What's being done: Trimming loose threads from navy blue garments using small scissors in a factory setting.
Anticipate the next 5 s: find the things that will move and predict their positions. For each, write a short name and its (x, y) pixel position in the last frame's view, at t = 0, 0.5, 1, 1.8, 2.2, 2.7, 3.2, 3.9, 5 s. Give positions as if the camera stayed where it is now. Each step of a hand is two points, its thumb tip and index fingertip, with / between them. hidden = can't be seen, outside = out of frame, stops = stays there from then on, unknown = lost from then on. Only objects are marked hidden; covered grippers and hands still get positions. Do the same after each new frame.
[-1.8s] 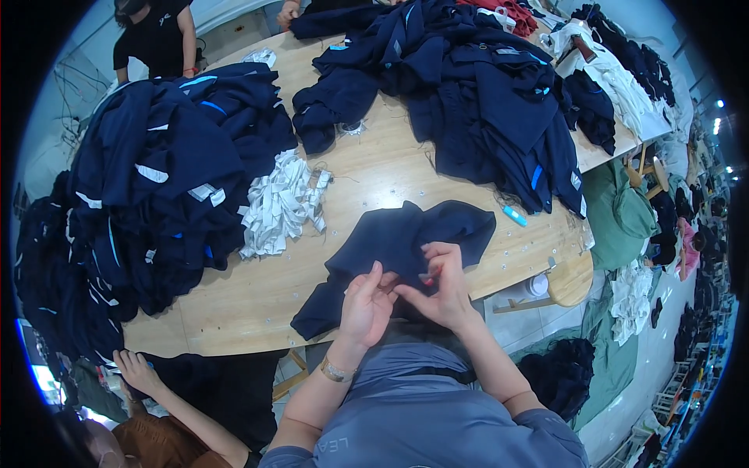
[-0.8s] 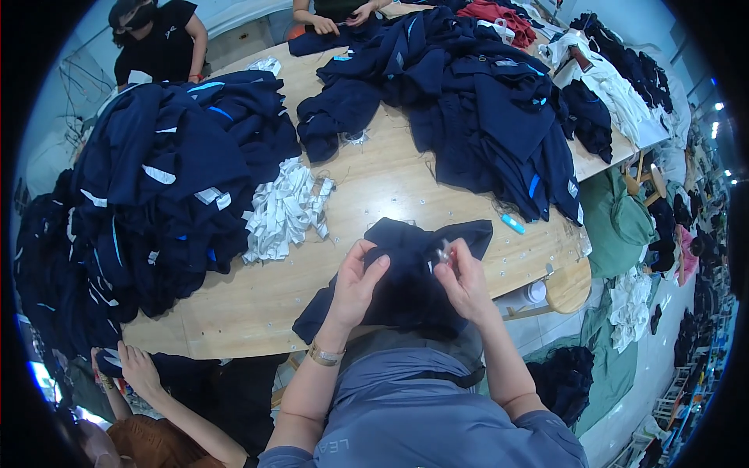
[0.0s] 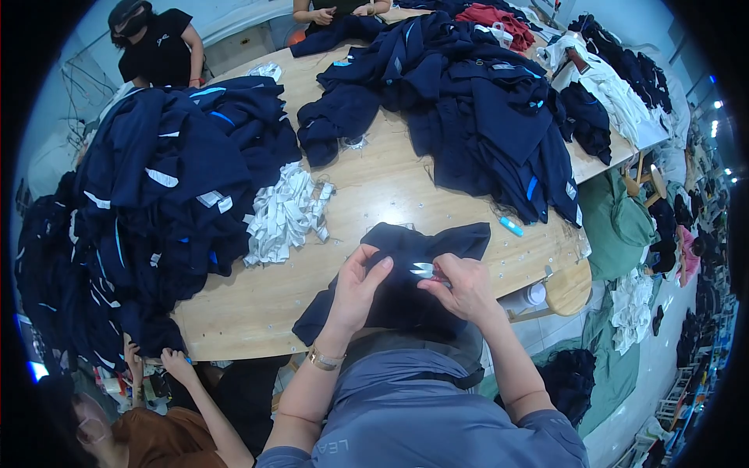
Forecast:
red-handled thread snips: (431, 273) (426, 274) (427, 276) (444, 247) (466, 232) (435, 244) (416, 270) (437, 249) (441, 243)
left hand: (391, 262)/(386, 259) (388, 261)/(387, 257) (389, 262)/(385, 258) (384, 256)/(393, 256) (390, 260)/(389, 254) (381, 253)/(391, 248) (381, 253)/(390, 243) (386, 250)/(393, 238) (380, 248)/(387, 236)
right hand: (418, 287)/(438, 273) (413, 288)/(435, 274) (413, 288)/(437, 276) (419, 256)/(433, 255) (432, 247)/(451, 244) (417, 255)/(436, 247) (405, 281)/(433, 274) (415, 260)/(426, 251) (419, 255)/(429, 255)

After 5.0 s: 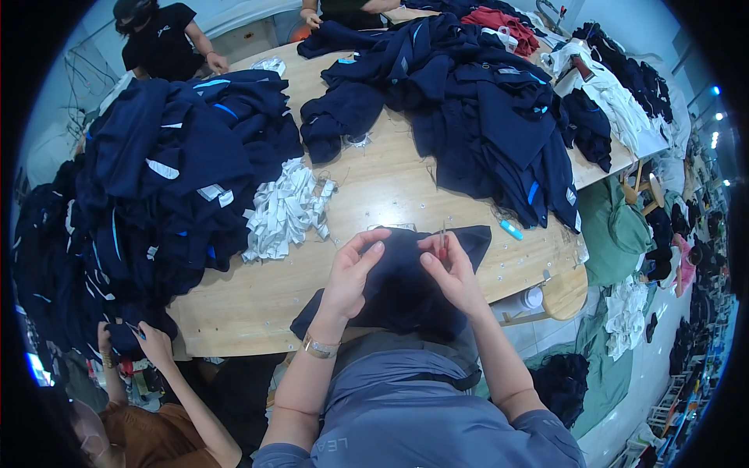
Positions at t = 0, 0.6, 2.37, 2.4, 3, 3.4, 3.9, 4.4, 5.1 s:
red-handled thread snips: (444, 245) (442, 236) (441, 248) (443, 244) (463, 233) (496, 236) (542, 248) (475, 252) (450, 220)
navy shorts with white stripe: (398, 281) (398, 281) (404, 282) (405, 279) (392, 279) (402, 272) (397, 256) (373, 268) (385, 267)
left hand: (382, 247)/(390, 236) (395, 253)/(397, 234) (393, 261)/(374, 224) (393, 255)/(375, 217) (325, 277)/(319, 272) (356, 293)/(342, 272) (291, 258)/(291, 261) (267, 294)/(265, 301) (307, 285)/(317, 288)
right hand: (422, 256)/(431, 256) (409, 251)/(432, 250) (419, 260)/(438, 262) (422, 254)/(438, 254) (445, 229)/(456, 229) (471, 232)/(485, 239) (515, 249)/(529, 255) (452, 256)/(469, 258) (437, 226)/(445, 223)

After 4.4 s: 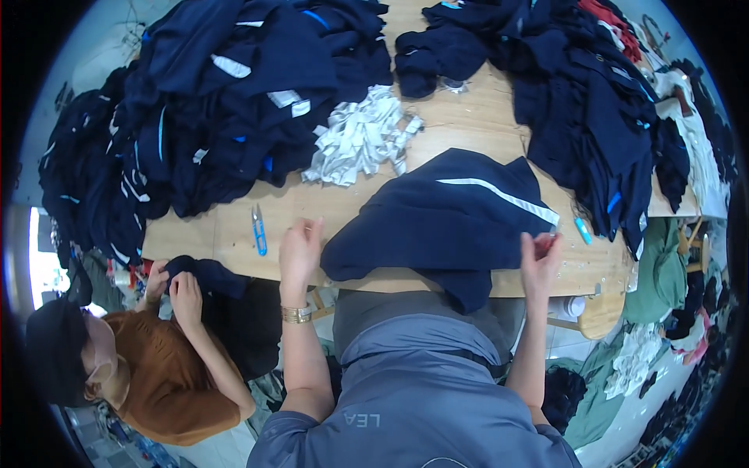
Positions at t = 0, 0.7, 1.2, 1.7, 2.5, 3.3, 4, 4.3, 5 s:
red-handled thread snips: (547, 240) (533, 199) (533, 204) (500, 251) (496, 242) (492, 255) (570, 186) (568, 180) (657, 191)
navy shorts with white stripe: (442, 222) (457, 226) (458, 222) (477, 206) (475, 204) (476, 205) (486, 230) (481, 231) (507, 214)
left hand: (319, 221)/(313, 228) (369, 222)/(378, 228) (437, 271)/(429, 278) (450, 222)/(466, 222) (437, 212)/(463, 205) (440, 215)/(483, 218) (441, 197)/(449, 205) (434, 182)/(434, 205) (384, 182)/(402, 187)
right hand: (523, 236)/(539, 243) (519, 199)/(527, 199) (514, 205)/(526, 209) (488, 242)/(499, 244) (477, 244)/(501, 247) (465, 249)/(497, 239) (530, 203)/(551, 206) (532, 195)/(553, 202) (648, 184)/(646, 177)

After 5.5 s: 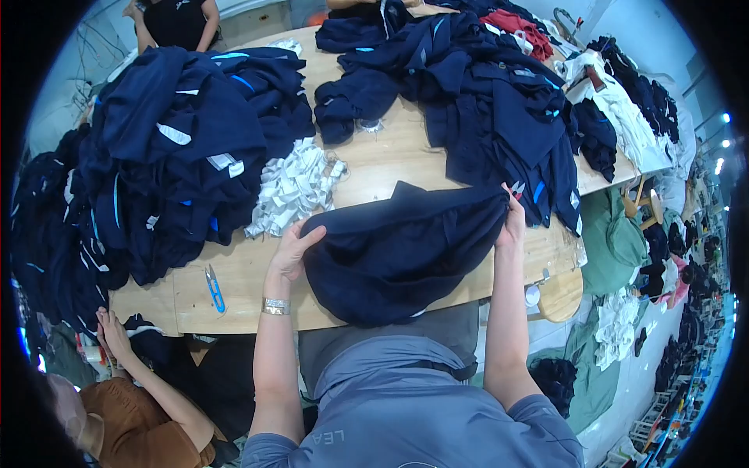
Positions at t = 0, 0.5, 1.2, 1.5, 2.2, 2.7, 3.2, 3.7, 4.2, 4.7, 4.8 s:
red-handled thread snips: (516, 193) (486, 185) (486, 171) (469, 174) (585, 190) (509, 190) (580, 162) (513, 153) (498, 52) (459, 176) (439, 205)
navy shorts with white stripe: (404, 252) (412, 253) (409, 244) (392, 247) (434, 240) (429, 211) (189, 54) (174, 92) stops
navy shorts with light blue stripe: hidden hidden hidden hidden hidden hidden hidden (517, 120) (527, 100) (342, 265) (339, 267)
navy shorts with light blue stripe: hidden hidden hidden hidden hidden hidden hidden (532, 91) (549, 88) (396, 161) (394, 171)
left hand: (319, 225)/(325, 219) (403, 238)/(406, 200) (377, 229)/(375, 215) (334, 196)/(359, 198) (386, 274)/(369, 257) (438, 282)/(433, 224) outside (144, 85)/(138, 81) (409, 184)/(402, 151) (351, 264)/(342, 237) (343, 273)/(332, 247)
right hand: (502, 186)/(497, 183) (482, 187)/(477, 186) (473, 165)/(473, 167) (449, 175)/(451, 173) (544, 199)/(556, 182) (446, 218)/(481, 202) (565, 154)/(573, 158) (500, 149)/(513, 159) (456, 52)/(464, 59) (431, 184)/(438, 190) (419, 208)/(435, 212)

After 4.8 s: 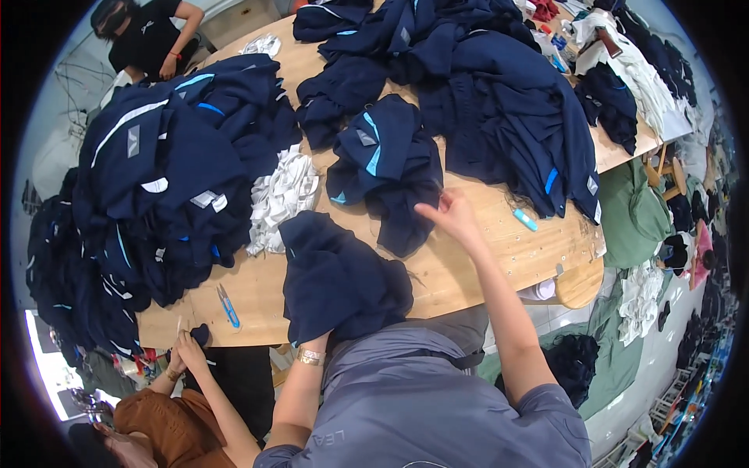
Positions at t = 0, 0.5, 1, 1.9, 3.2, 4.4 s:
red-handled thread snips: (442, 201) (514, 210) (447, 248) (456, 151) (414, 287) (403, 274)
navy shorts with light blue stripe: (339, 281) (329, 277) (334, 271) (288, 250) (356, 250) (342, 255)
navy shorts with light blue stripe: (389, 170) (426, 181) (404, 177) stops
left hand: (345, 283)/(332, 259) (303, 292)/(291, 273) (397, 293)/(393, 281) (200, 235)/(186, 192) (336, 268)/(367, 254) (349, 264)/(369, 270)
right hand: (420, 206)/(438, 208) (485, 215)/(496, 222) (424, 260)/(426, 256) (426, 190)/(440, 185) (393, 277)/(388, 256) (377, 276)/(380, 269)

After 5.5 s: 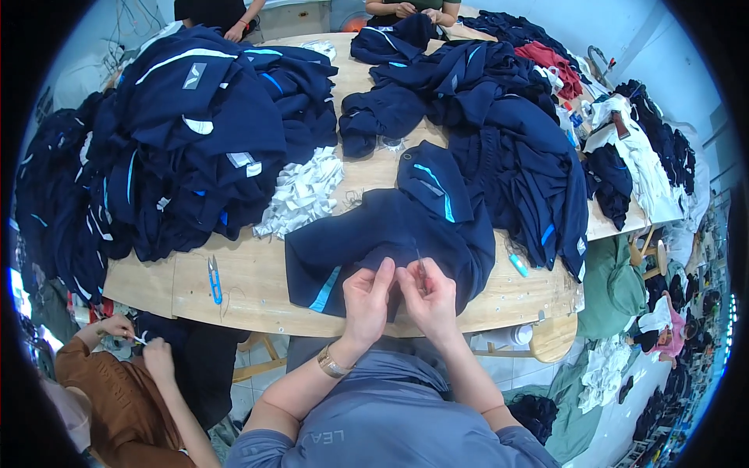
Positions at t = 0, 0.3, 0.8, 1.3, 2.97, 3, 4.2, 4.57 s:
red-handled thread snips: (423, 276) (437, 273) (456, 278) (420, 285) (426, 278) (426, 278) (439, 272) (421, 278)
left hand: (385, 263)/(397, 277) (380, 258)/(393, 277) (391, 263)/(406, 268) (375, 262)/(391, 267) (385, 271)/(389, 262) (388, 273)/(390, 263) (385, 266)/(393, 259) (377, 261)/(384, 256)
right hand: (402, 271)/(409, 280) (410, 278)/(411, 282) (430, 290)/(429, 295) (408, 291)/(425, 288) (410, 276)/(409, 273) (410, 276)/(408, 274) (409, 277)/(416, 273) (409, 281)/(426, 271)

